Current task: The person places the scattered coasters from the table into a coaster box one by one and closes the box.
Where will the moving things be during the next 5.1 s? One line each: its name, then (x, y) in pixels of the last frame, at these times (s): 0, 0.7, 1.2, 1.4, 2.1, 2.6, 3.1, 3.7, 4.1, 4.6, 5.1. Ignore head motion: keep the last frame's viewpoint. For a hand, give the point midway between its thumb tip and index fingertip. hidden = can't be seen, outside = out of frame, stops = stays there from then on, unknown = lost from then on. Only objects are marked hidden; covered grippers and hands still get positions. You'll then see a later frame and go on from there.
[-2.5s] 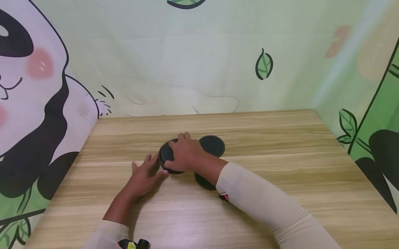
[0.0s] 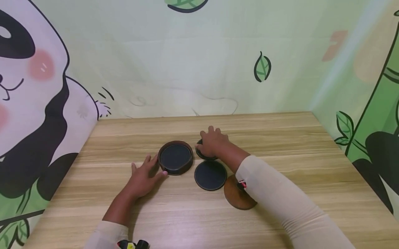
black round coaster: (209, 149) (210, 148) (210, 148) (210, 148) (209, 143) (198, 140) (186, 144) (177, 151) (174, 154) stops
right hand: (197, 138) (199, 148) (201, 150) (202, 149) (199, 140) (189, 135) (178, 140) (169, 148) (168, 151) stops

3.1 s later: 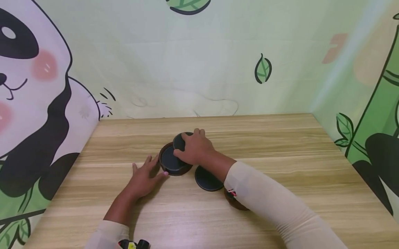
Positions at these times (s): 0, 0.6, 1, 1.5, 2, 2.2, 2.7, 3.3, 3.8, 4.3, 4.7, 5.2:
black round coaster: (187, 145) (178, 152) (175, 154) stops
right hand: (179, 140) (170, 148) (169, 151) (169, 154) (168, 151) (168, 149) (173, 145) (183, 148) (193, 158) (199, 172) stops

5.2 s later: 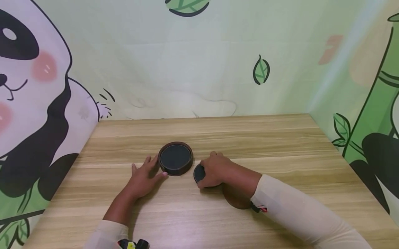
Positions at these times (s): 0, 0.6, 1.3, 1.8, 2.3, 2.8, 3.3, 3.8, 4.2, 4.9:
black round coaster: (209, 174) (208, 171) (203, 155) (189, 154) (179, 153) (176, 155) stops
right hand: (199, 172) (197, 168) (192, 153) (180, 151) (172, 151) (169, 153) (168, 153) (167, 151) (176, 146) (200, 158)

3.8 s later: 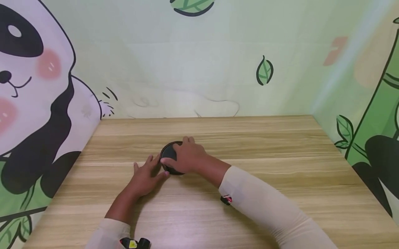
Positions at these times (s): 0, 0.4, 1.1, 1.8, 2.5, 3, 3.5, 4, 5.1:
brown round coaster box lid: (242, 192) (242, 192) (242, 192) (242, 192) (243, 190) (243, 190) (241, 188) (235, 182) (208, 165)
right hand: (170, 150) (178, 146) (202, 158) (229, 180) (230, 189) (229, 189) (227, 185) (222, 177) (197, 161)

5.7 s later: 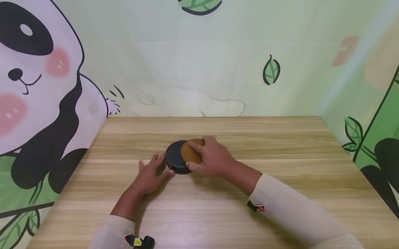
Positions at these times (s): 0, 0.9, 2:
brown round coaster box lid: (196, 152) (181, 152) (181, 153)
right hand: (187, 151) (175, 150) (175, 150)

